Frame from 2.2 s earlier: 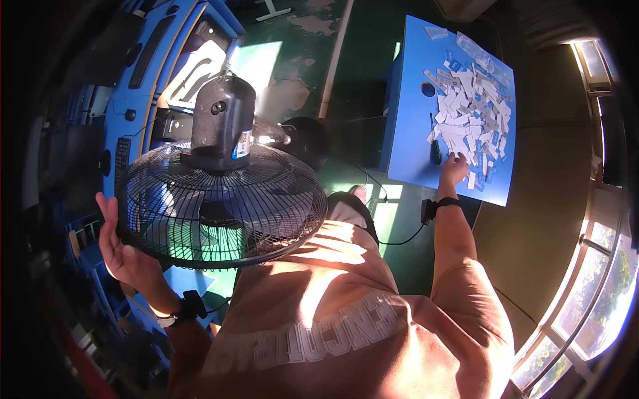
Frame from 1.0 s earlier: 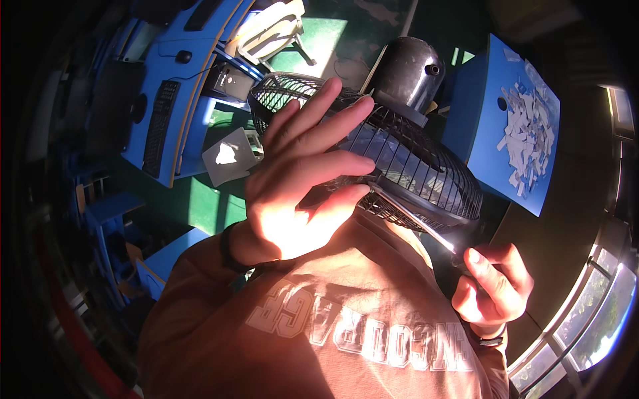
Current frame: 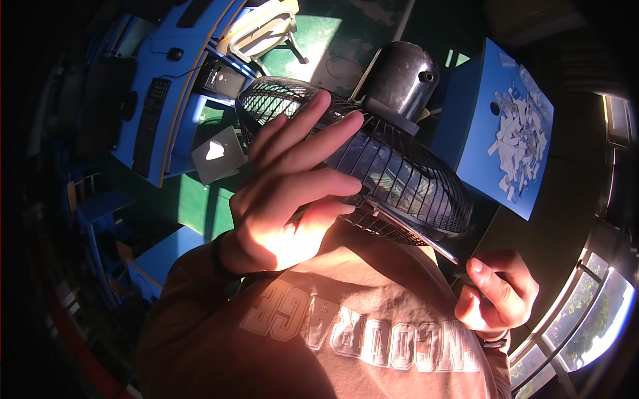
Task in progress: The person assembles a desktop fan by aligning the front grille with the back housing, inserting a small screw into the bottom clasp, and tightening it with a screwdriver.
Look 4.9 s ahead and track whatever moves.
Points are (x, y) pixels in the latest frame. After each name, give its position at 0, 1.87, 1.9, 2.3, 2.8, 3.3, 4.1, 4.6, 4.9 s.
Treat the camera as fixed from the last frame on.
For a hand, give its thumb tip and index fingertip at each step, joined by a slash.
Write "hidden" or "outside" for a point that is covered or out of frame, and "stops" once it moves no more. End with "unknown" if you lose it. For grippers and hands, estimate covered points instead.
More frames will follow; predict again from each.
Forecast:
black pedestal fan with wire grille: (367, 150) (355, 141) (354, 142) (315, 138) (300, 149) (396, 156) (319, 164) stops
green-handled screwdriver: (457, 262) (497, 174) (498, 173) (498, 167) stops
small metal screw: hidden hidden hidden hidden hidden (514, 202) (351, 171) (341, 176) (369, 171)
left hand: (349, 196)/(339, 180) (214, 168)/(239, 139) (212, 168)/(234, 138) (179, 168)/(188, 139) (187, 158)/(192, 156) (308, 189)/(288, 160) (350, 169)/(341, 148) (347, 174)/(344, 162) (351, 180)/(351, 160)
right hand: (458, 275)/(466, 259) (487, 178)/(493, 178) (487, 178)/(493, 177) (522, 171)/(522, 173) (525, 165)/(525, 168) (512, 199)/(516, 199) (380, 169)/(354, 170) (371, 168)/(345, 168) (388, 162)/(372, 161)

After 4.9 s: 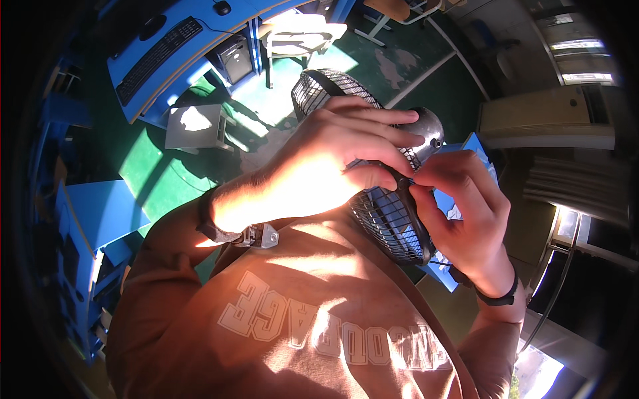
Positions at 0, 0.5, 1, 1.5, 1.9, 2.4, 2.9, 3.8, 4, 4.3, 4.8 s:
black pedestal fan with wire grille: (367, 165) (411, 188) (390, 186) (401, 189) (395, 186) (400, 191) (399, 192) (392, 191) (392, 190) (392, 189) (392, 183)
green-handled screwdriver: (441, 239) (441, 239) (429, 239) (450, 293) (420, 275) (423, 277) (423, 277) (420, 280) (422, 280) (419, 280) (423, 273)
left hand: (384, 186)/(396, 171) (372, 176)/(369, 160) (345, 169)/(326, 150) (358, 188)/(364, 181) (346, 187)/(362, 184) (362, 196)/(367, 185) (361, 197)/(366, 188) (349, 200)/(362, 190) (348, 198)/(361, 190) (349, 197)/(360, 189) (348, 193)/(358, 188)
right hand: (422, 182)/(425, 174) (494, 236)/(496, 228) (424, 245)/(429, 249) (444, 308)/(454, 290) (418, 295)/(432, 273) (419, 296)/(435, 273) (418, 297)/(434, 273) (418, 300)/(432, 279) (419, 299)/(434, 277) (417, 298)/(430, 276) (422, 293)/(434, 271)

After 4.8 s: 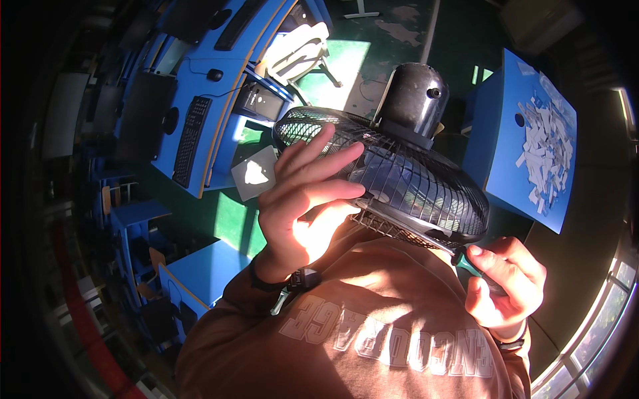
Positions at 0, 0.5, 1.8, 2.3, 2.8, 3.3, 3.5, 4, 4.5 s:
green-handled screwdriver: (454, 254) (441, 263) (472, 262) (458, 264) (454, 269) (458, 257) (452, 250) (448, 255) (449, 260)
right hand: (470, 274)/(470, 247) (474, 264)/(444, 265) (483, 286)/(481, 253) (467, 285)/(469, 254) (479, 291)/(469, 255) (481, 277)/(481, 243) (482, 257)/(461, 246) (458, 277)/(464, 243) (463, 280)/(465, 250)

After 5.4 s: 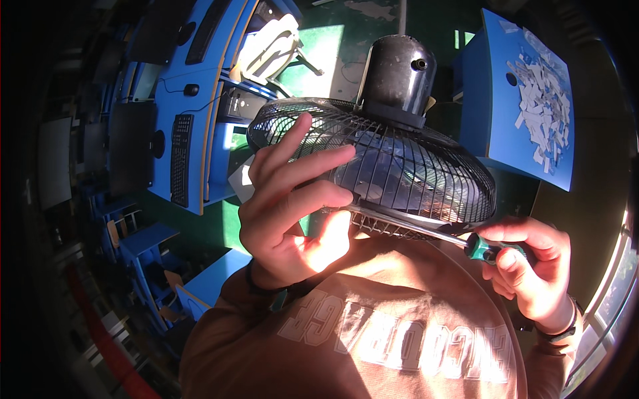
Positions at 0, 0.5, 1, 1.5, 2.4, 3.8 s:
green-handled screwdriver: (466, 244) (538, 220) (476, 248) (479, 255) (484, 237) (474, 257)
left hand: (350, 191)/(339, 198) (357, 185)/(337, 191) (354, 192)/(342, 192) (358, 191)/(343, 189) (346, 191)/(345, 185) (345, 197)/(348, 191)
right hand: (496, 256)/(480, 235) (558, 241)/(540, 220) (495, 271)/(496, 235) (491, 280)/(500, 239) (512, 266)/(509, 220) (489, 281)/(498, 252)

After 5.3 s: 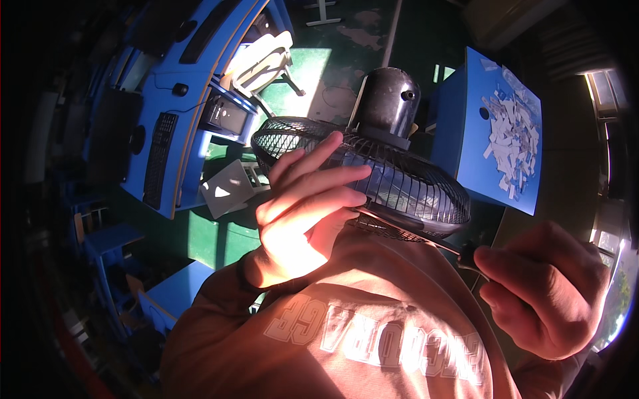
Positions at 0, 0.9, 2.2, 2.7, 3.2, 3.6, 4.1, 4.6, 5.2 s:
black pedestal fan with wire grille: (371, 170) (372, 173) (374, 169) (372, 169) (370, 170) (373, 170) (371, 171) (385, 175) (364, 176)
green-handled screwdriver: (461, 253) (477, 249) (459, 271) (460, 258) (464, 218) (461, 259) (470, 271) (573, 161) (492, 163)
left hand: (344, 202)/(353, 200) (337, 203)/(347, 202) (343, 210)/(353, 201) (343, 211)/(352, 202) (341, 213)/(350, 204) (347, 212)/(354, 201) (343, 213)/(352, 200) (338, 206)/(335, 202) (241, 196)/(254, 166)
right hand: (482, 284)/(481, 251) (489, 273)/(493, 244) (463, 296)/(470, 279) (465, 291)/(473, 272) (479, 252)/(482, 232) (468, 294)/(478, 266) (487, 307)/(499, 282) (570, 189)/(566, 167) (480, 165)/(488, 163)

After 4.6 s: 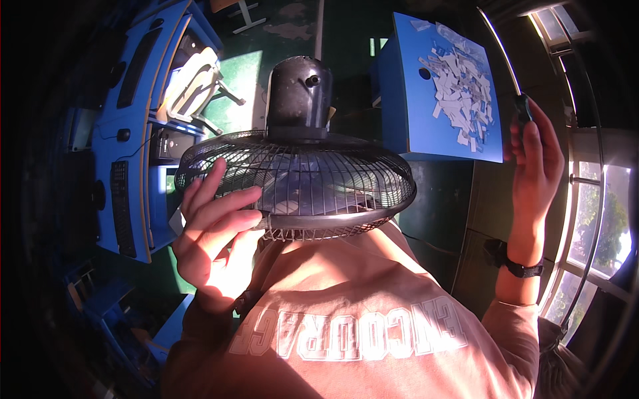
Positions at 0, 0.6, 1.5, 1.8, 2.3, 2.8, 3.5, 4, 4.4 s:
black pedestal fan with wire grille: (298, 174) (299, 173) (320, 169) (281, 175) (257, 163) (250, 152) (258, 141) (259, 135) (253, 136)
green-handled screwdriver: (520, 96) (443, 121) stops
tiny metal nut: hidden hidden hidden (470, 170) (290, 227) (287, 228) (281, 219) (271, 215) (270, 209)
left hand: (258, 220)/(252, 218) (172, 234)/(176, 203) (241, 222)/(223, 209) (260, 225)/(264, 215) (270, 208)/(268, 196) (258, 213)/(254, 161) (246, 207)/(255, 186) (251, 209)/(259, 190) (246, 207)/(249, 195)
right hand: (529, 129)/(520, 106) (433, 126)/(441, 122) (478, 123)/(479, 123) (481, 173)/(482, 169) (292, 227)/(297, 231) (295, 231)/(302, 236) (290, 233)/(285, 221) (275, 224)/(273, 218) (271, 222)/(265, 209)

